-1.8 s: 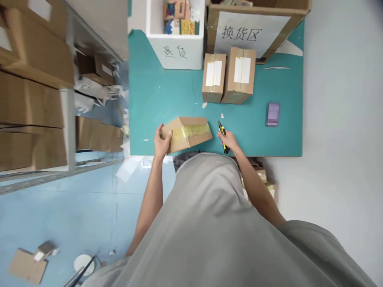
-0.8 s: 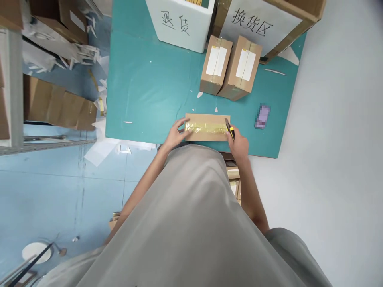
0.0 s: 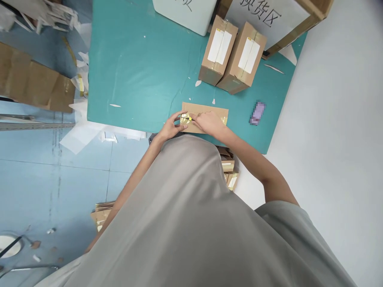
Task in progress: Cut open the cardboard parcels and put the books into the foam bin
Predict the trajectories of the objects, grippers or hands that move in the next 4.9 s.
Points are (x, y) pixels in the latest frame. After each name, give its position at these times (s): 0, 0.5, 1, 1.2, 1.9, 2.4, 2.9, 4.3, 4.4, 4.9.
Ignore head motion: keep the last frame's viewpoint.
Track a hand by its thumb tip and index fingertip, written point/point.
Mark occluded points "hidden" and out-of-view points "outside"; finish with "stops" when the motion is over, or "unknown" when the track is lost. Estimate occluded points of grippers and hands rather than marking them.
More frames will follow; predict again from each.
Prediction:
long taped cardboard parcel: (205, 120) (205, 119) (204, 120) (204, 121) (204, 125) (197, 120) (195, 116) (210, 118) (209, 118) (208, 121)
yellow and black utility knife: (192, 120) (192, 119) (233, 124) (238, 126) (238, 137) (231, 135) (228, 121) (204, 134) (202, 133) (200, 145)
left hand: (188, 128)/(187, 113) (188, 127)/(187, 112) (188, 126)/(186, 112) (187, 127)/(186, 112) (185, 127)/(187, 113) (178, 123)/(177, 108) (174, 126)/(170, 110) (193, 110)/(190, 109) stops
right hand: (193, 122)/(191, 115) (194, 119)/(192, 115) (229, 124)/(228, 124) (235, 128)/(233, 125) (233, 136)/(230, 133) (224, 130)/(225, 132) (221, 115)/(217, 115) (200, 134)/(199, 124) (199, 133)/(199, 123) (201, 149)/(197, 140)

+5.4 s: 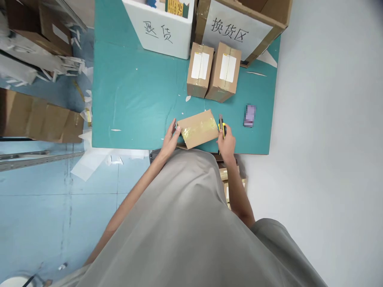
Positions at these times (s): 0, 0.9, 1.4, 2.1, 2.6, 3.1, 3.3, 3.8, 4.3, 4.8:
long taped cardboard parcel: (198, 129) (185, 128) (184, 130) (162, 135) (188, 125) (188, 124) (189, 120) (190, 124) (192, 131) (191, 130)
yellow and black utility knife: (222, 129) (206, 132) (212, 142) (224, 139) stops
left hand: (179, 127)/(177, 118) (177, 125)/(170, 117) (177, 125)/(169, 117) (133, 131)/(136, 141) (164, 120)/(167, 121) (170, 124)/(167, 119) (172, 131)/(169, 117) (184, 137)/(184, 129) (170, 135)/(169, 122) (190, 139)/(191, 127)
right hand: (223, 130)/(225, 124) (207, 141)/(206, 128) (211, 146)/(213, 135) (186, 128)/(183, 129) (210, 130)/(208, 125) (210, 123)/(210, 119) (207, 122)/(211, 112) (198, 123)/(210, 108) (219, 129)/(217, 127) (198, 133)/(201, 129)

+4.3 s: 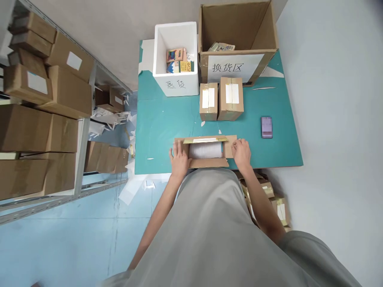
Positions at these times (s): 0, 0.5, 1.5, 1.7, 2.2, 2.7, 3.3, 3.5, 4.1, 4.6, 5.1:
colorful turquoise children's book: hidden hidden hidden hidden hidden (206, 144) (201, 150) (203, 151) (223, 139) (204, 138) (188, 112)
white foam wrapping sheet: (206, 150) (211, 150) (208, 147) (208, 147) (202, 149) (206, 151) (194, 161) (182, 166) (99, 152) (79, 124) hidden
left hand: (190, 157)/(188, 146) (208, 158)/(208, 147) (202, 146)/(203, 141) (203, 146)/(205, 142) (205, 154)/(209, 149) (198, 149)/(201, 145) (192, 155)/(198, 146) (186, 158)/(189, 151) (102, 150)/(104, 153) (88, 134)/(95, 138) (152, 116)/(158, 117)
right hand: (234, 146)/(233, 144) (215, 152)/(217, 148) (215, 156)/(214, 150) (214, 152)/(211, 150) (210, 148)/(210, 148) (220, 147)/(213, 143) (208, 151)/(203, 151) (218, 149)/(211, 147) (250, 138)/(252, 136) (234, 140)/(232, 136) (222, 98)/(218, 95)

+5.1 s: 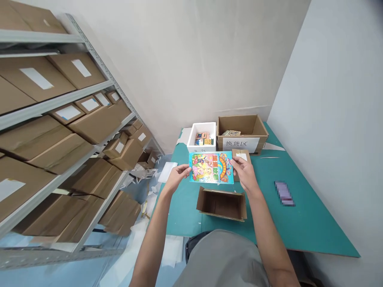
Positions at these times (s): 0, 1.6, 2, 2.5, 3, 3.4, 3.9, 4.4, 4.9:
colorful turquoise children's book: (211, 167) hidden (147, 181) (202, 156) (201, 152) (207, 159) (216, 141) (230, 146) (229, 139)
right hand: (230, 160)/(229, 159) (233, 157)/(232, 152) (213, 160)/(212, 157) (218, 150)/(211, 153) (212, 159)/(211, 157) (222, 151)/(220, 149) (226, 150)/(227, 145) (238, 147)/(231, 143) (229, 150)/(225, 143)

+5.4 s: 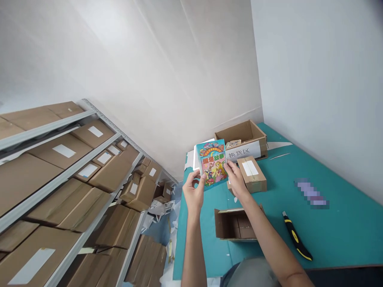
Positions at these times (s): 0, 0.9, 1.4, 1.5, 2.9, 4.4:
long taped cardboard parcel: (238, 224) (238, 224) (238, 224) (238, 224) (238, 224) (225, 225)
colorful turquoise children's book: (212, 163) (214, 176) (215, 172) (215, 173) (202, 160) (202, 160)
left hand: (206, 175)/(204, 171) (197, 179)/(196, 178) (194, 181)/(196, 174) (195, 181)/(196, 172) (184, 176)/(180, 171) (214, 239)/(223, 246)
right hand: (224, 163)/(220, 162) (222, 168)/(218, 168) (224, 167)/(220, 166) (225, 166)/(219, 167) (211, 170)/(214, 159) (239, 218)/(241, 224)

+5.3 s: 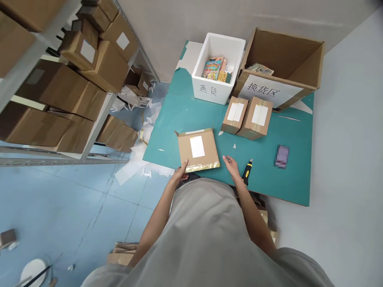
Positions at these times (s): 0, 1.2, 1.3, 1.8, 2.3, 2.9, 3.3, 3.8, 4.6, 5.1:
long taped cardboard parcel: (198, 151) (195, 152) (203, 160) (197, 246) (155, 268) outside outside hidden hidden hidden
left hand: (188, 161)/(188, 167) (176, 166)/(176, 161) (179, 177)/(181, 171) (188, 277)/(191, 274) outside outside outside (205, 244)/(204, 239) (208, 138)/(209, 138) (225, 128)/(221, 121)
right hand: (223, 157)/(225, 156) (190, 186)/(192, 185) (189, 198)/(190, 194) outside outside outside outside (197, 262)/(197, 255) (227, 152)/(229, 149) (230, 132)/(237, 129)

